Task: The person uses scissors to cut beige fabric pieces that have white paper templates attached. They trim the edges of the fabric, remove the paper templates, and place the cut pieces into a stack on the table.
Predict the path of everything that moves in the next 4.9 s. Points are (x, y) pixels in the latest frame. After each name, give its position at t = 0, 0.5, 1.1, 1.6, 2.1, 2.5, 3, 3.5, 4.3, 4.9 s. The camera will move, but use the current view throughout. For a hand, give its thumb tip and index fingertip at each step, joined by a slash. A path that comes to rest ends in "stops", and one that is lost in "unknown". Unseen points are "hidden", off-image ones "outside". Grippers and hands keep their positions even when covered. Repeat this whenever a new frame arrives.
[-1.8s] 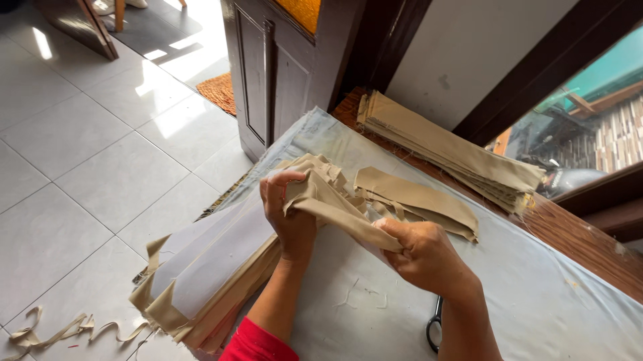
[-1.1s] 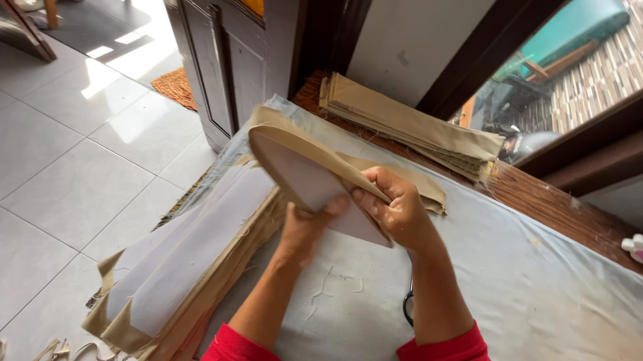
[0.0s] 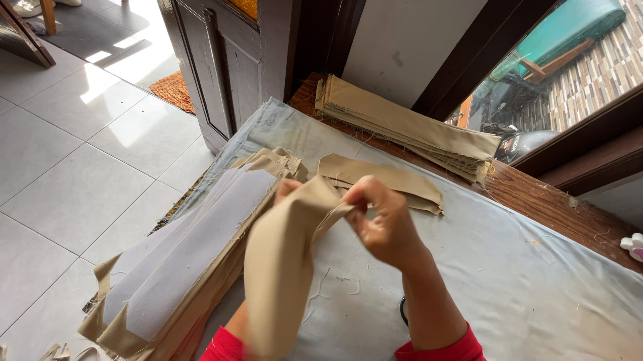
beige fabric collar piece: (284, 256) (267, 269) (347, 261) (359, 261) (371, 270) (349, 215) (346, 189) (351, 185) (375, 209) (367, 210)
left hand: (350, 222)/(332, 197) (315, 228)/(296, 197) (335, 211)/(325, 188) (339, 216)/(341, 204) (350, 229)/(350, 221) (280, 183)/(283, 182) (262, 183)/(262, 188) (258, 182)/(256, 184) (315, 219)/(313, 184) (293, 206)/(298, 198)
right hand: (341, 214)/(343, 210) (336, 234)/(331, 231) (340, 224)/(342, 223) (346, 218)/(343, 222) (353, 223)/(354, 233) (387, 228)/(394, 235) (434, 182)/(435, 186) (441, 191)/(433, 187) (444, 201)/(446, 182) (435, 215)/(440, 171)

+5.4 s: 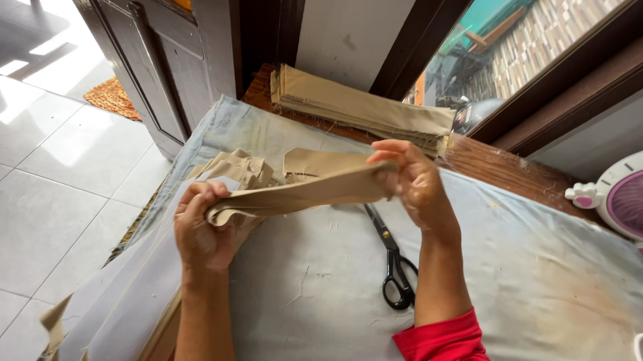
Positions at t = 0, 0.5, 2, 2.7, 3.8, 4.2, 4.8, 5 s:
beige fabric collar piece: (301, 194) (305, 200) (331, 144) (355, 167) (346, 163) stops
black tailor scissors: (391, 247) (391, 247) (391, 247) (391, 247) (404, 244) (437, 245) stops
beige fabric scraps: hidden hidden (311, 190) hidden (324, 198) (311, 211) hidden hidden
left hand: (215, 197)/(210, 205) (209, 194)/(203, 197) (257, 183)/(257, 165) (320, 201)/(316, 189) (323, 222)/(323, 205) (282, 227)/(291, 210) (123, 314)/(125, 310) (113, 343)/(107, 335)
right hand: (377, 182)/(378, 149) (372, 212)/(363, 200) (393, 156)/(391, 141) (309, 192)/(309, 164) (398, 240)/(393, 220) (309, 218)/(317, 191) (168, 343)/(151, 336) (187, 319)/(188, 303)

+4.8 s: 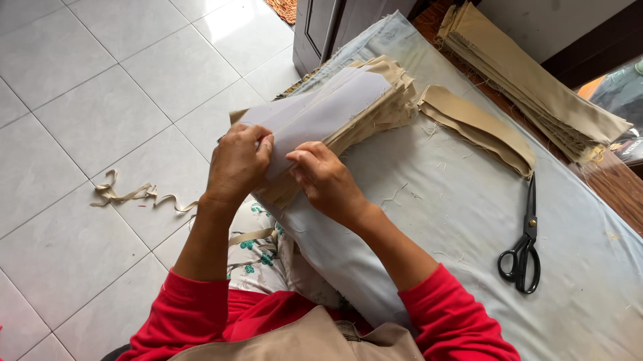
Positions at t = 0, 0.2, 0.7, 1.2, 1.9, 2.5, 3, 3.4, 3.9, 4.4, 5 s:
black tailor scissors: (529, 233) (529, 233) (529, 233) (529, 233) (529, 233) (525, 234) (496, 245) (437, 190) (430, 191) stops
beige fabric piece with white template: (320, 120) (320, 120) (327, 136) (359, 159) (366, 147) (352, 51) (334, 122) (338, 106) (340, 103) (341, 110) (340, 111)
left hand: (271, 144)/(270, 143) (265, 155)/(261, 149) (277, 180)/(272, 161) (305, 187)/(340, 149) (387, 185)/(377, 164) (362, 77)/(317, 55) (406, 134)/(401, 132) (406, 105)/(399, 96) (407, 100)/(398, 92) (410, 115)/(407, 108) (410, 117)/(406, 109)
right hand: (293, 177)/(288, 164) (307, 170)/(310, 162) (322, 156)/(321, 163) (440, 169)/(423, 168) (420, 179)/(420, 172) (506, 267)/(518, 265) (488, 288)/(476, 269) (420, 226)/(412, 223) (418, 229)/(410, 233) (418, 226)/(414, 233) (412, 222)/(416, 238)

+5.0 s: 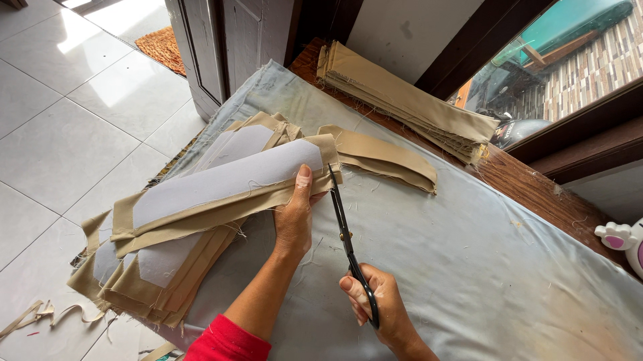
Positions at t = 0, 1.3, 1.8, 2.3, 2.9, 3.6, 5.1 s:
black tailor scissors: (347, 241) (348, 229) (343, 216) (345, 219) (351, 219) (359, 234) (359, 238)
beige fabric piece with white template: (227, 191) (238, 195) (231, 195) (233, 194) (239, 195) (237, 180) (247, 170)
left hand: (307, 176)/(303, 165) (321, 183)/(314, 169) (318, 180)/(312, 166) (320, 181)/(317, 169) (327, 186)/(322, 172) (312, 185)/(313, 174) (316, 193)/(318, 198)
right hand: (342, 284)/(352, 297) (344, 268)/(344, 281) (342, 256)/(347, 275) (341, 259)/(350, 275) (347, 255)/(353, 274) (358, 275)/(361, 289) (358, 278)/(368, 293)

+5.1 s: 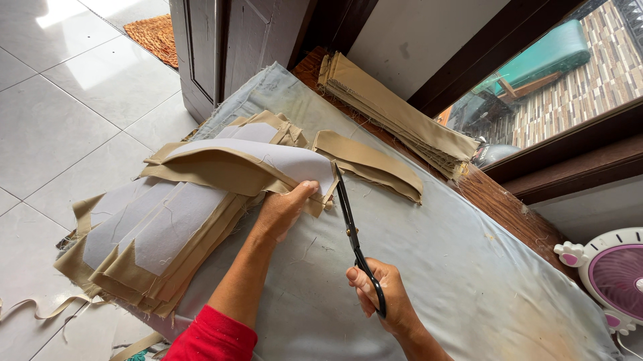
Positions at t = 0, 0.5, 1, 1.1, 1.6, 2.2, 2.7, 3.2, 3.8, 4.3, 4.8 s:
black tailor scissors: (354, 238) (355, 237) (374, 218) (383, 186) (383, 191) (410, 198) (395, 198) (355, 242) (349, 239) stops
beige fabric piece with white template: (249, 163) (251, 163) (256, 161) (276, 163) (310, 236) (341, 273) (297, 242) (289, 235) stops
left hand: (315, 191)/(317, 197) (318, 196)/(321, 203) (325, 194)/(329, 194) (352, 193)/(337, 205) (341, 251)/(336, 218) (318, 300)/(349, 255) (324, 208)/(323, 200) (318, 184)/(314, 186) (323, 190)/(319, 195) stops
right hand: (349, 276)/(357, 292) (349, 277)/(360, 290) (361, 248)/(355, 261) (366, 215)/(360, 220) (379, 216)/(356, 226) (381, 220)/(386, 245) (372, 232)/(374, 245) (358, 280)/(357, 294) (350, 279)/(351, 292) (347, 277)/(349, 293) (343, 280)/(353, 294)

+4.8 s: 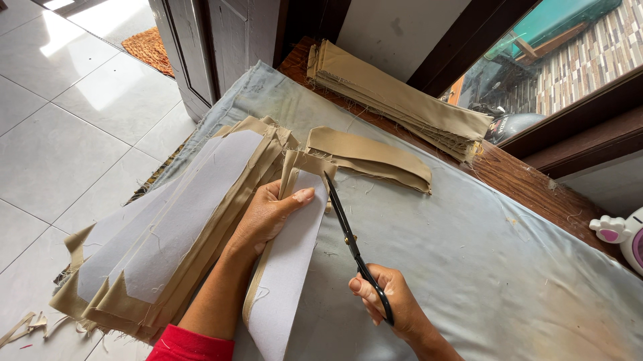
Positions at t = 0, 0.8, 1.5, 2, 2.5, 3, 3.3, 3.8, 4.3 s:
black tailor scissors: (354, 246) (361, 251) (371, 257) (373, 263) (379, 265) (376, 267) (377, 268) (394, 203) (387, 176)
beige fabric piece with white template: (286, 253) (276, 261) (268, 277) (273, 286) (285, 285) (278, 289) (278, 289) (314, 285) (265, 211)
left hand: (313, 198)/(313, 202) (316, 212)/(317, 216) (327, 233)/(327, 238) (333, 247)/(331, 250) (340, 224)/(342, 228) (343, 234)/(329, 244) (344, 242)/(336, 247) (354, 226)/(362, 243) (335, 257)/(354, 226)
right hand: (350, 287)/(363, 300) (368, 299)/(369, 303) (377, 304)/(388, 311) (381, 310)/(392, 318) (384, 312)/(400, 322) (380, 313)/(399, 326) (384, 315)/(397, 324) (383, 241)/(393, 261) (358, 205)/(365, 224)

